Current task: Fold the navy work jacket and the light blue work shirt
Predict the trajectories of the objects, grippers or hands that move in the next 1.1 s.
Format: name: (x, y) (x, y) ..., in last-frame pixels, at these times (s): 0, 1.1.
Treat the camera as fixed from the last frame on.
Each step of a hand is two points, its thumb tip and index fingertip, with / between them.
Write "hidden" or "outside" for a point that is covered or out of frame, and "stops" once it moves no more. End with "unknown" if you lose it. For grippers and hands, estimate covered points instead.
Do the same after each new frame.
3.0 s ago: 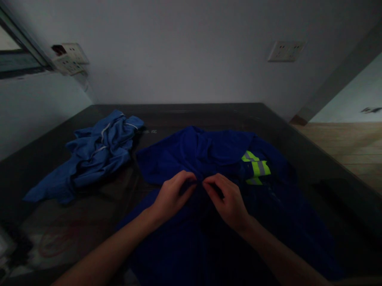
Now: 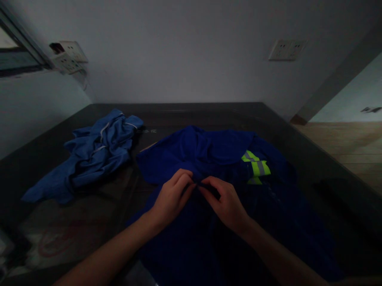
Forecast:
left hand: (192, 185)/(193, 188) (186, 179)/(195, 166)

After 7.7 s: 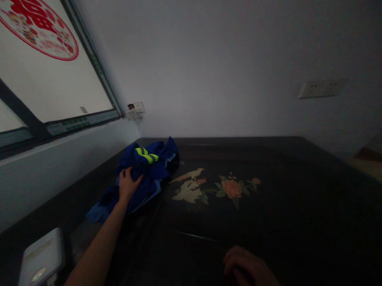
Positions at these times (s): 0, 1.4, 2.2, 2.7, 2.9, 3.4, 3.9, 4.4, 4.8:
navy work jacket with reflective stripes: (146, 169) (157, 172) (153, 179) (150, 173) stops
left hand: (142, 173)/(133, 166) (166, 197)/(163, 188) (170, 202)/(174, 195) (163, 187)/(165, 181) (162, 183)/(161, 178) (199, 201)/(199, 209) (226, 230)/(218, 244) (227, 233)/(222, 248) (228, 236)/(224, 250)
right hand: (231, 267)/(226, 279) (232, 269)/(225, 277) (256, 244)/(248, 247) (262, 240)/(254, 242) (262, 239)/(255, 243) (245, 220)/(240, 221) (231, 234)/(236, 247) stops

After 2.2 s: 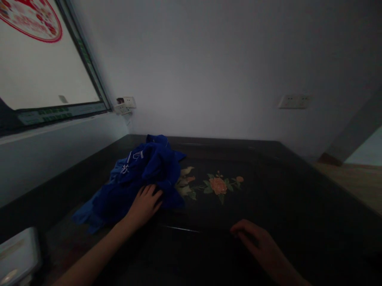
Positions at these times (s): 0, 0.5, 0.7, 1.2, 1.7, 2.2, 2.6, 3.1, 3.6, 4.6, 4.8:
navy work jacket with reflective stripes: (143, 176) (140, 170) (136, 168) (139, 170) stops
left hand: (159, 200)/(163, 192) (153, 185)/(154, 179) (151, 181)/(151, 176) (188, 197)/(188, 204) (212, 221)/(204, 235) (213, 225)/(207, 238) (213, 227)/(209, 240) (214, 226)/(209, 241) (213, 227)/(209, 240) stops
right hand: (237, 232)/(230, 235) (241, 229)/(235, 232) (241, 228)/(236, 232) (229, 212)/(224, 214) (216, 225)/(220, 237) (216, 224)/(220, 235) (216, 223)/(220, 234) (215, 224)/(219, 235) (215, 225)/(218, 235) stops

